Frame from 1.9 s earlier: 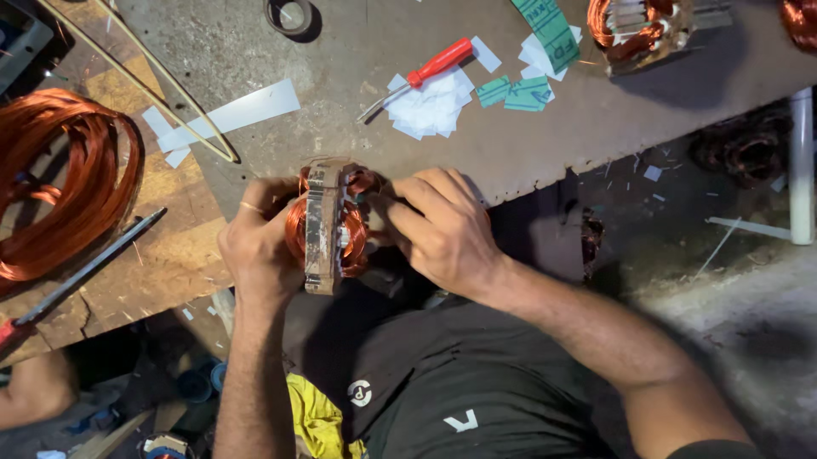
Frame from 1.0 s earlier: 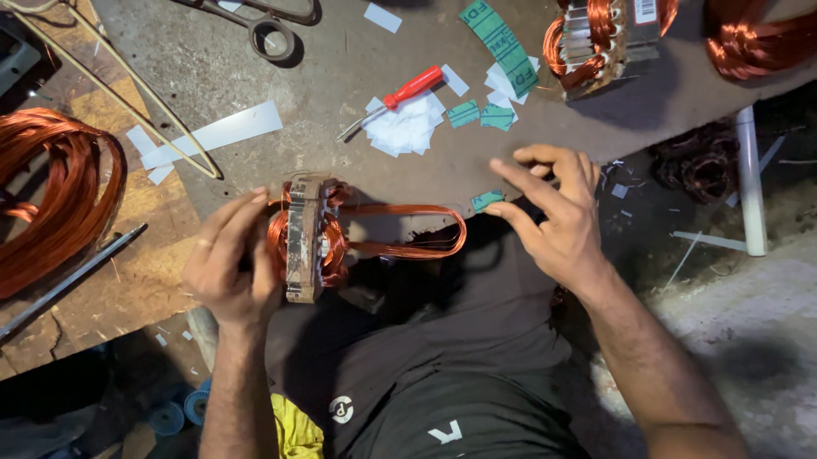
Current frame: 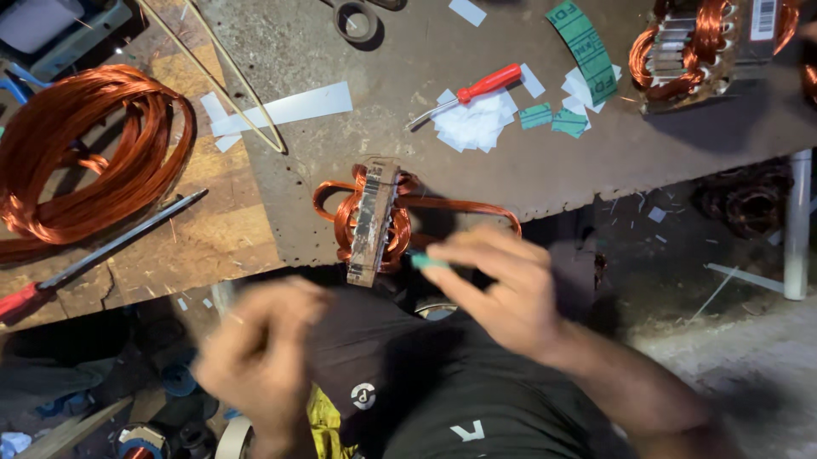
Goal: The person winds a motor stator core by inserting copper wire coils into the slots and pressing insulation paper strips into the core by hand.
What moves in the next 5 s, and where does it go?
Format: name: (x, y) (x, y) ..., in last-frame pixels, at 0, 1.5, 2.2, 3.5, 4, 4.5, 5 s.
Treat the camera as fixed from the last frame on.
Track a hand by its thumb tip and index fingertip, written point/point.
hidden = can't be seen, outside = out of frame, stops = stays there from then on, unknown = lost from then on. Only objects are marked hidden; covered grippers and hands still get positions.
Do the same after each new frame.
metal stator core with copper windings: (371, 223) (368, 224) (359, 222) (382, 218) (389, 220) (416, 200) (416, 200)
small copper wire coil loop: (453, 210) (460, 208) (449, 223) (482, 244) (478, 249) (534, 274) (591, 231)
left hand: (313, 287)/(314, 285) (337, 243)/(342, 222) (300, 219)/(308, 202) (367, 199)/(367, 174) (370, 172)/(375, 155) (611, 270)/(589, 245) (617, 205)/(588, 198)
right hand: (434, 272)/(438, 250) (410, 251)/(411, 230) (546, 250)/(551, 237) (556, 264)/(542, 254) (552, 277)/(560, 270) (593, 268)/(592, 271) (484, 265)/(463, 244)

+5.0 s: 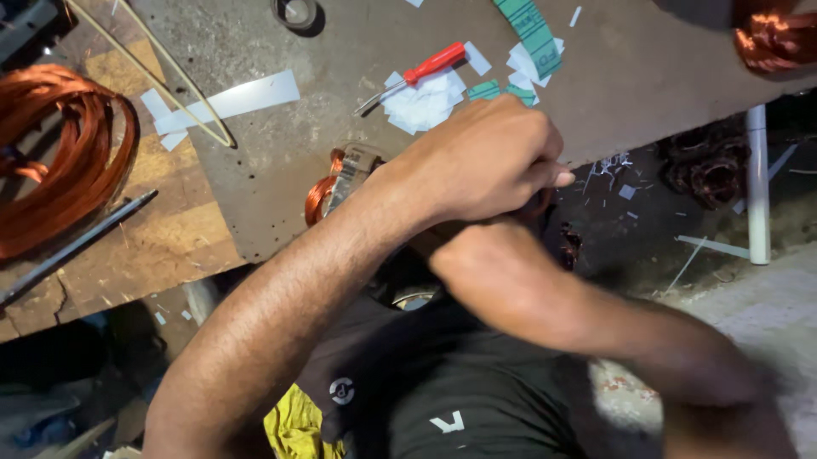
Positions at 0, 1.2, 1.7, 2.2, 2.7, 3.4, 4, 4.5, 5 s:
metal stator core with copper windings: (350, 181) (350, 181) (350, 181) (350, 181) (356, 186) (361, 182) (361, 188) (360, 195) (357, 200)
small copper wire coil loop: (536, 204) (442, 182) (426, 216) (421, 199) (414, 200) (409, 195) (404, 192) (389, 191) (388, 193)
left hand: (565, 177)/(539, 173) (475, 102)/(458, 105) (547, 7)/(505, 60) (298, 175)/(312, 171) (340, 222)/(338, 210) (335, 218)/(334, 203) (330, 217)/(330, 207) (326, 204)/(315, 189) (316, 200)/(325, 181)
right hand: (442, 248)/(420, 228) (449, 179)/(431, 171) (393, 254)/(388, 247) (400, 259)/(412, 255) (404, 262)/(405, 251) (389, 249)/(383, 224) (388, 254)/(384, 229) (412, 251)/(383, 235) (411, 255)/(374, 235)

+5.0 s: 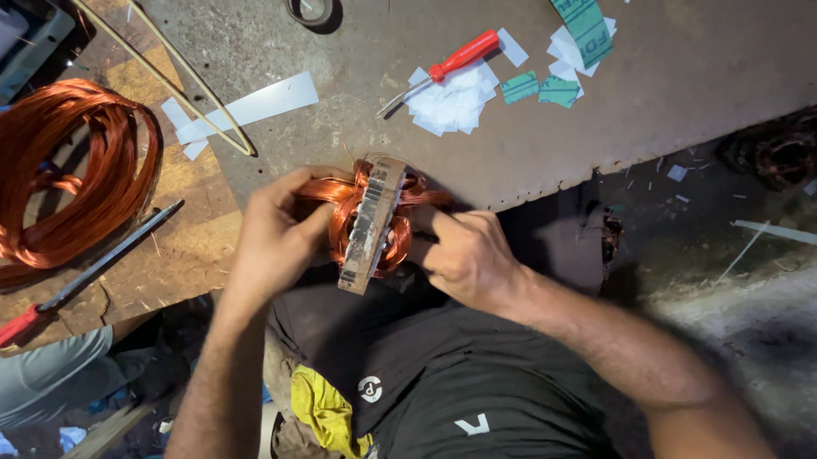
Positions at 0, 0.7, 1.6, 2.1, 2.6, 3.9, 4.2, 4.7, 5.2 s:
metal stator core with copper windings: (371, 226) (359, 222) (351, 244) (352, 239) (356, 242) (375, 233) (376, 227) (388, 227) (388, 227)
small copper wire coil loop: (408, 198) (420, 200) (420, 203) (431, 224) (435, 228) (400, 217) (403, 226) stops
left hand: (333, 204)/(343, 183) (341, 200)/(348, 190) (327, 211)/(325, 190) (329, 212)/(346, 194) (340, 209)/(356, 187) (340, 208)/(339, 181) (330, 212)/(328, 191) (334, 205)/(335, 181) (329, 202)/(329, 181)
right hand: (433, 260)/(394, 241) (422, 268)/(396, 249) (443, 239)/(444, 190) (453, 243)/(458, 197) (474, 235)/(489, 226) (425, 220)/(412, 207) (432, 221)/(418, 211) (423, 221)/(422, 218) (424, 220)/(421, 218)

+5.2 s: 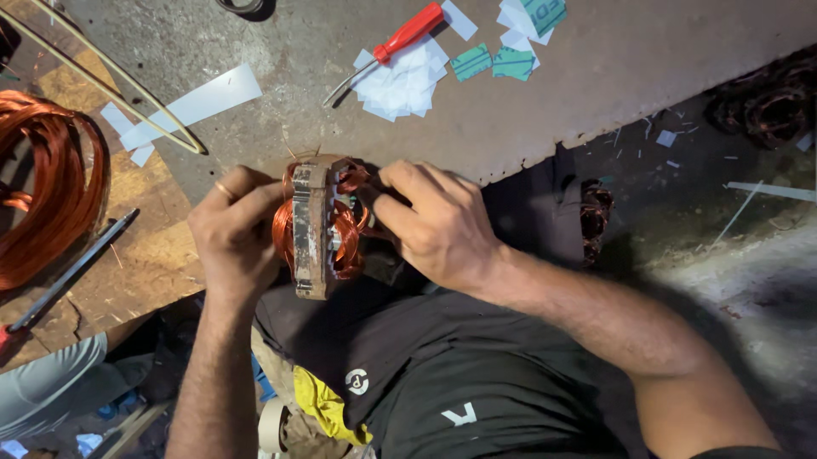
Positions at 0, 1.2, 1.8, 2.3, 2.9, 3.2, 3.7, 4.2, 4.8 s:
metal stator core with copper windings: (314, 228) (323, 229) (320, 229) (321, 228) (307, 234) (302, 242) (331, 231) (332, 215) (334, 219)
small copper wire coil loop: (370, 218) (375, 191) (404, 229) (411, 221) (402, 201) (387, 188) (387, 210) (377, 201) (377, 195)
left hand: (295, 201)/(292, 180) (301, 224)/(300, 195) (309, 196)/(297, 178) (343, 212)/(339, 150) (340, 201)/(309, 152) (319, 202)/(283, 162) (351, 204)/(354, 161) (356, 187)/(354, 139) (314, 212)/(294, 210)
right hand: (391, 212)/(386, 211) (391, 258)/(387, 246) (483, 222)/(477, 209) (462, 241)/(450, 230) (482, 221)/(461, 207) (444, 240)/(408, 212) (437, 201)/(414, 220) (386, 256)/(402, 255) (413, 245)/(407, 238)

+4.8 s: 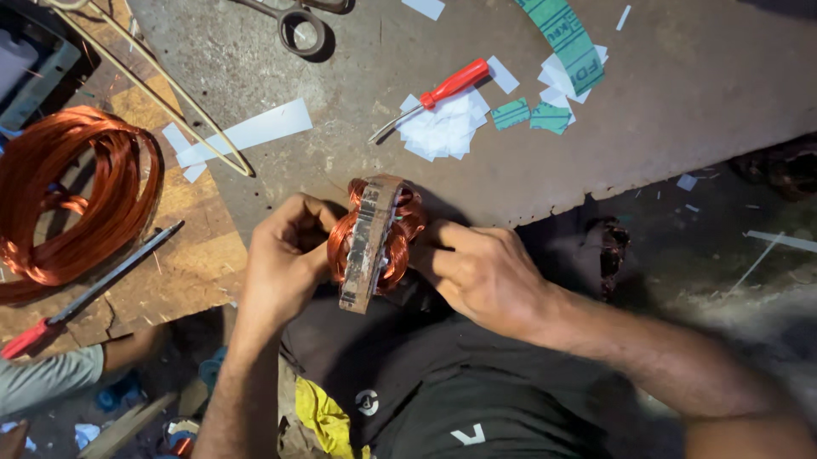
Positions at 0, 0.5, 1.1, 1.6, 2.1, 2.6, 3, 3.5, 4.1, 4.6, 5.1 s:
metal stator core with copper windings: (369, 245) (369, 249) (365, 247) (365, 245) (364, 245) (362, 245) (359, 249) (354, 255) (366, 260) (373, 257) (378, 247)
small copper wire coil loop: (412, 227) (409, 226) (401, 220) (400, 229) (397, 229) (397, 229) (393, 223) (389, 228) (407, 226) (422, 229) (425, 219)
left hand: (349, 236)/(331, 232) (363, 263)/(373, 253) (357, 255)/(370, 237) (355, 251)/(369, 231) (351, 251)/(367, 235) (344, 253)/(356, 234) (343, 252)/(351, 235) (346, 260)/(354, 243) (363, 254)/(378, 202) (365, 247)/(384, 207) (360, 239)/(377, 190)
right hand: (442, 276)/(437, 269) (432, 282)/(404, 263) (427, 286)/(425, 263) (427, 279)/(436, 270) (411, 277)/(424, 260) (409, 275)/(416, 258) (403, 264)/(417, 249) (404, 274)/(416, 247) (429, 283)/(418, 272) (427, 296)/(406, 284) (465, 195)/(465, 155)

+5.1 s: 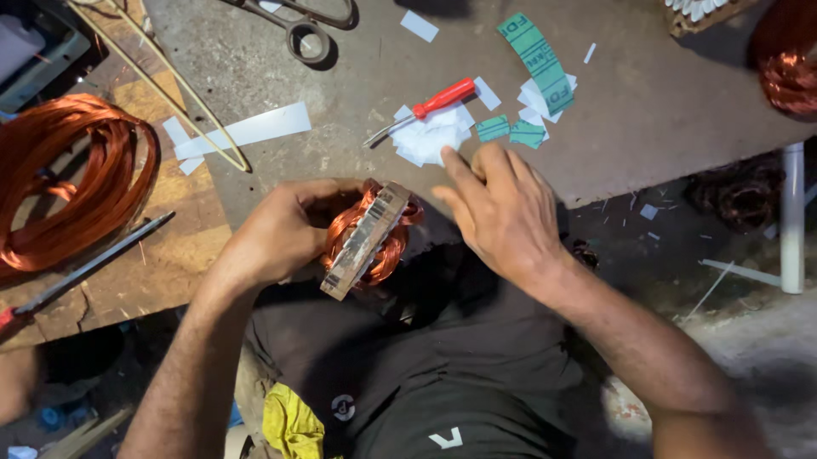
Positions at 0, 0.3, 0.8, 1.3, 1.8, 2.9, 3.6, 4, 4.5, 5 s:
small copper wire coil loop: (410, 215) (411, 215) (411, 215) (411, 215) (411, 215) (412, 220) (406, 220) (406, 220) (394, 215) (389, 201)
small white insulation paper piece: hidden (461, 209) (450, 281) (442, 331) (385, 259) hidden hidden hidden hidden hidden
left hand: (348, 235)/(366, 190) (269, 239)/(256, 211) (435, 322)/(425, 303) (432, 337)/(432, 322) (251, 298)/(255, 295) (359, 229)/(361, 200) (341, 236)/(356, 206) (344, 238)/(360, 205) (337, 233)/(329, 150) (319, 218)/(340, 165)
right hand: (447, 195)/(448, 157) (461, 257)/(461, 205) (468, 281)/(468, 267) (450, 337)/(451, 317) (410, 272)/(414, 262) (405, 273)/(416, 267) (408, 287)/(395, 270) (408, 268)/(412, 259) (394, 248)/(412, 216) (394, 220)/(406, 199)

